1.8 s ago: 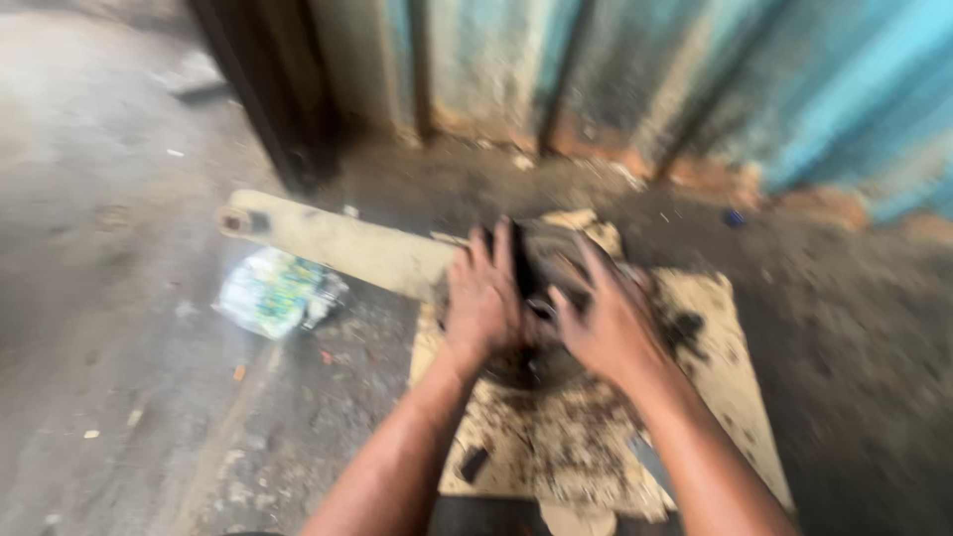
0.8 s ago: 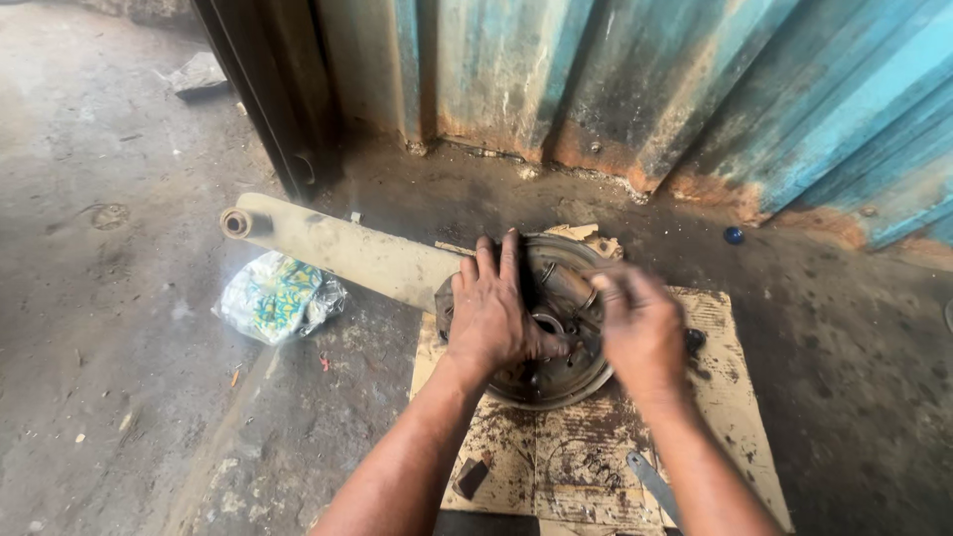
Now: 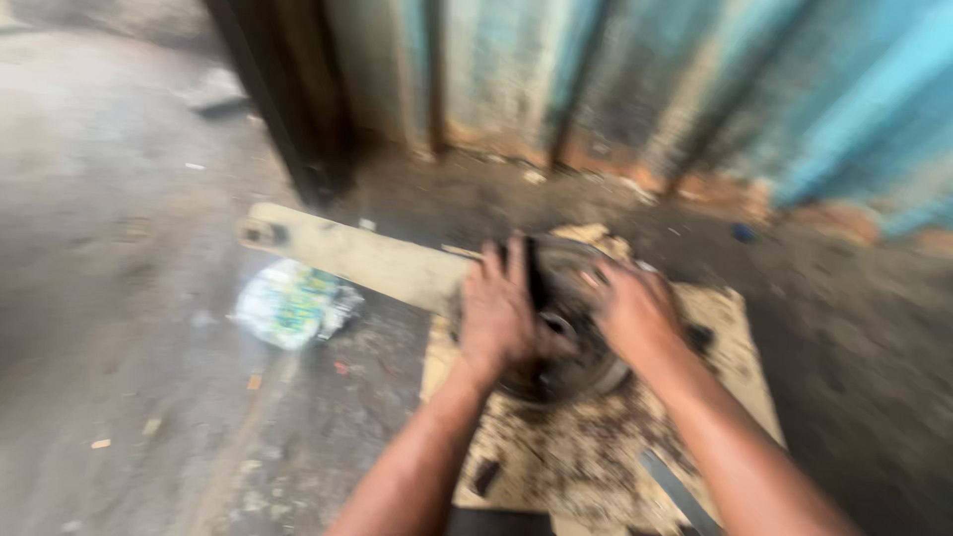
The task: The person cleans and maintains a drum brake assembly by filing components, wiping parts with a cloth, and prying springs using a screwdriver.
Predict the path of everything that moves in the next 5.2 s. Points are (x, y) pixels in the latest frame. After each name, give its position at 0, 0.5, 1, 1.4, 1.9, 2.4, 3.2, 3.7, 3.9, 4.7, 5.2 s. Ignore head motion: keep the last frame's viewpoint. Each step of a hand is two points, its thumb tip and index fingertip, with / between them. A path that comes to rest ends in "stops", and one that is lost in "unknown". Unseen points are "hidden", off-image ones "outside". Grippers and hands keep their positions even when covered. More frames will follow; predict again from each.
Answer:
drum brake assembly with beige arm: (536, 317) (544, 325) (543, 321) (545, 323) (540, 323) (542, 319) (542, 312) (573, 326) stops
brown sandpaper piece: (611, 290) (610, 292) (608, 291) (607, 290) hidden hidden hidden (669, 291) (667, 305) (693, 285) (675, 300)
dark greasy cloth: (536, 286) (542, 290) (537, 287) (543, 288) (537, 290) (539, 284) (537, 280) (606, 268) (567, 271) (538, 253) (631, 272)
left hand: (581, 353)/(511, 237) (570, 351)/(505, 229) (577, 349)/(513, 225) (576, 351)/(511, 226) (576, 358)/(512, 233) (573, 344)/(504, 223) (573, 345)/(509, 229) (578, 292)/(573, 308) (543, 277)/(535, 285) (542, 271)/(540, 249) (621, 275)/(614, 266)
right hand: (603, 295)/(601, 260) (609, 289)/(598, 277) (595, 277)/(588, 262) (608, 291)/(591, 268) (583, 299)/(571, 265) (605, 329)/(598, 295) (577, 290)/(581, 267) (678, 299)/(662, 289) (659, 300)/(654, 301) (700, 285)/(685, 278) (674, 298)/(666, 298)

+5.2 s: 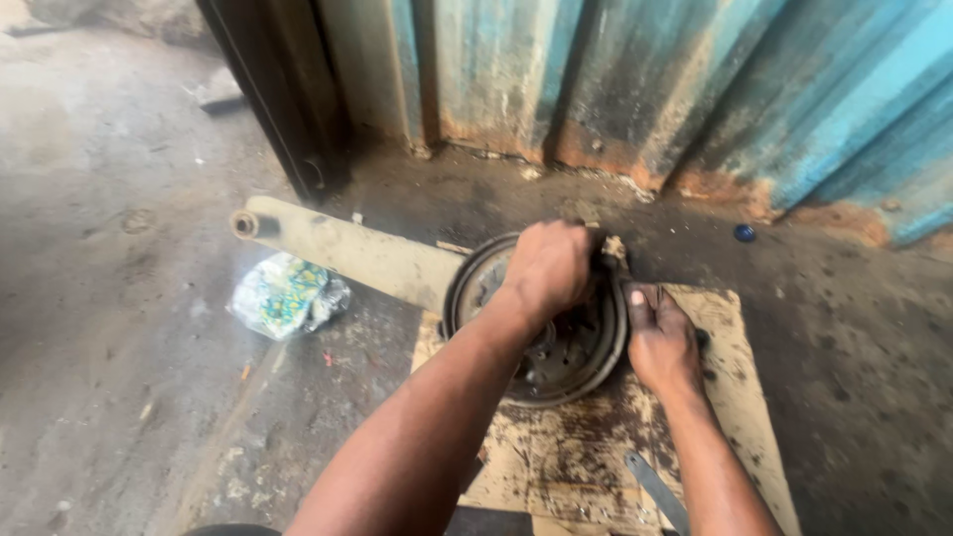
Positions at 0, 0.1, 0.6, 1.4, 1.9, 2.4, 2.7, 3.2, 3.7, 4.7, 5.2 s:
drum brake assembly with beige arm: (529, 320) (529, 320) (529, 320) (511, 312) (517, 318) (507, 313) (516, 323) (514, 321) (506, 320) (504, 314) (506, 324)
brown sandpaper piece: (640, 295) (642, 291) (674, 282) hidden hidden hidden hidden hidden hidden hidden (561, 285)
dark greasy cloth: (594, 268) (604, 267) (481, 261) (505, 285) (495, 295) (489, 288) (495, 298) (492, 298) (489, 294) (486, 289) (489, 300)
left hand: (584, 272)/(577, 263) (585, 255)/(585, 257) (495, 260)/(491, 246) (511, 301)/(481, 247) (502, 294)/(462, 235) (473, 284)/(459, 238) (486, 288)/(461, 238) (491, 295)/(465, 248) (461, 280)/(452, 237) (473, 277)/(465, 254) (465, 274)/(458, 248)
right hand: (638, 292)/(632, 293) (642, 296)/(629, 297) (679, 274)/(657, 273) (556, 306)/(537, 271) (560, 315)/(545, 272) (576, 343)/(560, 289) (572, 331)/(560, 285) (557, 307)/(539, 261) (558, 314)/(547, 282) (562, 287)/(552, 263) (569, 287)/(566, 267)

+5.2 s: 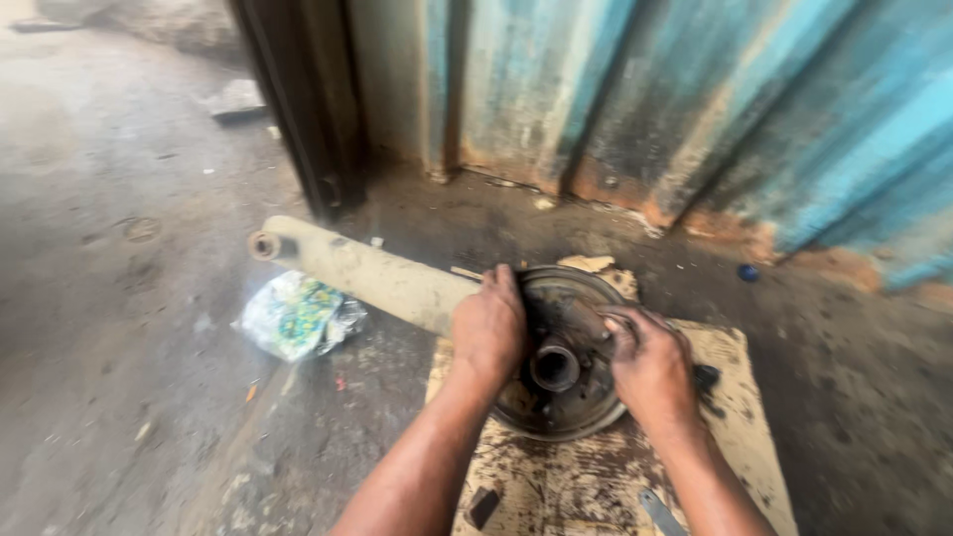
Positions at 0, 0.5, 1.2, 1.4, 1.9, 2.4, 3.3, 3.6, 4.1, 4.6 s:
brown sandpaper piece: (614, 317) (607, 304) (597, 286) (591, 272) (593, 250) (669, 383) (660, 397) stops
flat metal file blade: (664, 514) (664, 514) (664, 514) (664, 514) (664, 514) (664, 514) (649, 312) (646, 298) (639, 260) (645, 263)
left hand: (506, 296)/(499, 270) (513, 309)/(498, 268) (501, 298)/(496, 265) (530, 309)/(502, 270) (532, 313)/(502, 274) (529, 310)/(503, 267) (533, 312)/(501, 262) (544, 323)/(499, 258) (531, 311)/(506, 268) (538, 315)/(503, 266)
right hand: (614, 317)/(610, 297) (607, 310)/(590, 281) (609, 300)/(580, 291) (592, 288)/(586, 270) (607, 266)/(598, 253) (676, 375)/(686, 367) (632, 329)/(615, 297) (625, 315)/(602, 286) (640, 278)/(604, 279) (636, 285)/(600, 279)

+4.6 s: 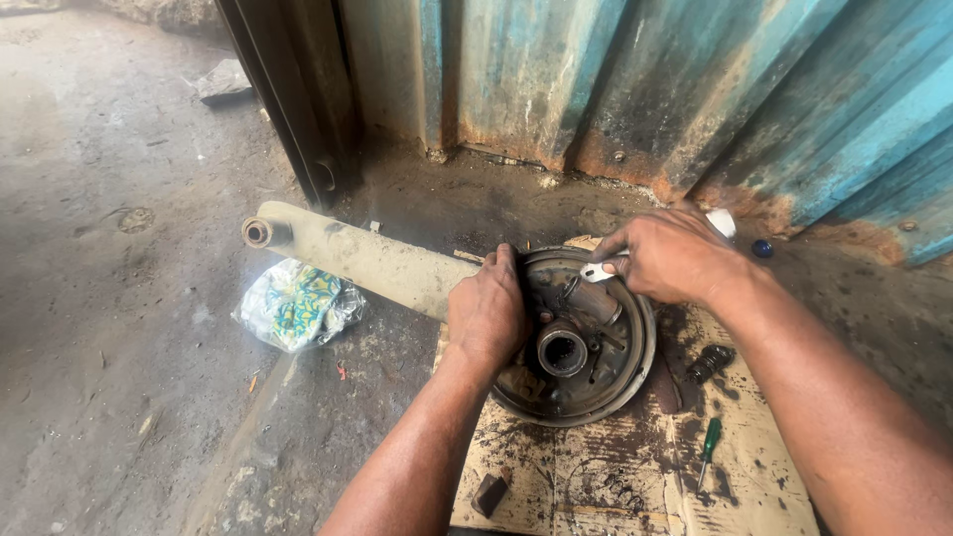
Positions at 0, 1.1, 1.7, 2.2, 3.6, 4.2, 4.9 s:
flat metal file blade: (657, 249) (659, 262) (641, 249) (654, 258) (643, 319) (652, 352) (645, 305)
left hand: (538, 304)/(500, 252) (512, 265)/(501, 255) (504, 283)/(496, 248) (511, 284)/(499, 252) (503, 290)/(500, 256) (522, 298)/(494, 246) (505, 287)/(500, 251)
right hand: (643, 272)/(604, 265) (625, 279)/(608, 270) (603, 277)/(570, 266) (611, 281)/(577, 266) (597, 294)/(604, 280) (619, 319)/(622, 297) (653, 323)/(640, 305)

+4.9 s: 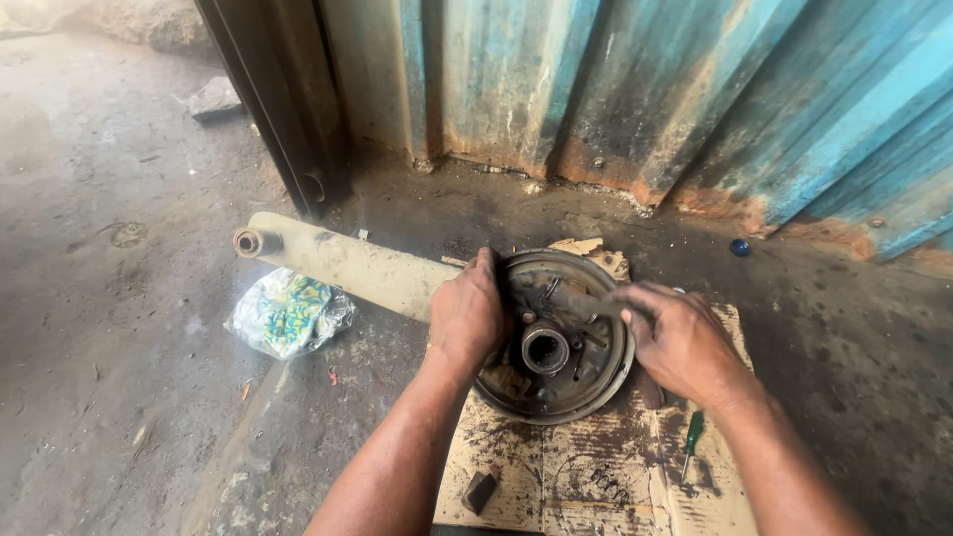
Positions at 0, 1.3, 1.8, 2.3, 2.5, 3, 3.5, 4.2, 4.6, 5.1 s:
drum brake assembly with beige arm: (538, 333) (546, 328) (541, 327) (540, 326) (540, 331) (550, 330) (539, 330) (543, 325) (538, 325) (527, 313)
dark greasy cloth: (506, 308) (518, 309) (516, 310) (517, 305) (517, 311) (526, 308) (510, 305) (518, 303) (513, 303) (500, 292)
flat metal file blade: (618, 302) (702, 405) (624, 349) (616, 353) (601, 343) (639, 361) (608, 350) (610, 339) (591, 333) (584, 324)
left hand: (492, 291)/(486, 257) (535, 301)/(506, 238) (530, 301)/(501, 239) (536, 302)/(502, 239) (536, 306)/(504, 241) (523, 300)/(500, 237) (529, 305)/(500, 240) (524, 298)/(496, 236) (525, 296)/(496, 237) (521, 291)/(491, 236)
right hand: (630, 321)/(618, 305) (705, 399)/(699, 392) (602, 331)/(608, 316) (598, 322)/(603, 309) (589, 312)/(595, 309) (591, 307)/(599, 304) (588, 316)/(591, 307) (582, 311)/(588, 307) (580, 311)/(586, 319) (573, 315)/(585, 326)

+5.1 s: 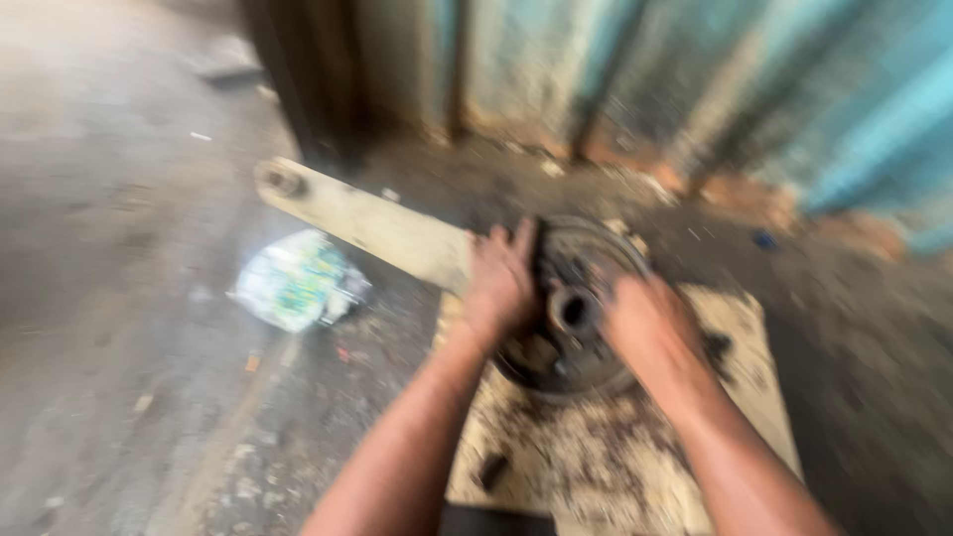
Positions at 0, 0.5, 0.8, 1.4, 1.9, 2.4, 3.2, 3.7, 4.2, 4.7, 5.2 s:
drum brake assembly with beige arm: (564, 305) (571, 318) (574, 319) (569, 322) (573, 320) (576, 324) (575, 318) (574, 317) (577, 322) (569, 323) (577, 326)
dark greasy cloth: (538, 283) (542, 297) (546, 300) (542, 301) (547, 300) (551, 304) (549, 297) (547, 296) (553, 300) (541, 302) (551, 306)
flat metal file blade: (625, 320) (645, 342) (665, 337) (647, 321) (634, 299) (644, 312) (625, 297) (609, 287) (633, 317) (620, 294) (641, 312)
right hand: (615, 309)/(626, 323) (646, 344)/(621, 324) (658, 348)/(666, 326) (651, 333)/(644, 311) (640, 313)/(654, 279) (638, 321)/(672, 270) (619, 298)/(636, 259) (613, 305)/(627, 259) (621, 310)/(641, 258) (617, 294)/(633, 258) (628, 301)/(637, 262)

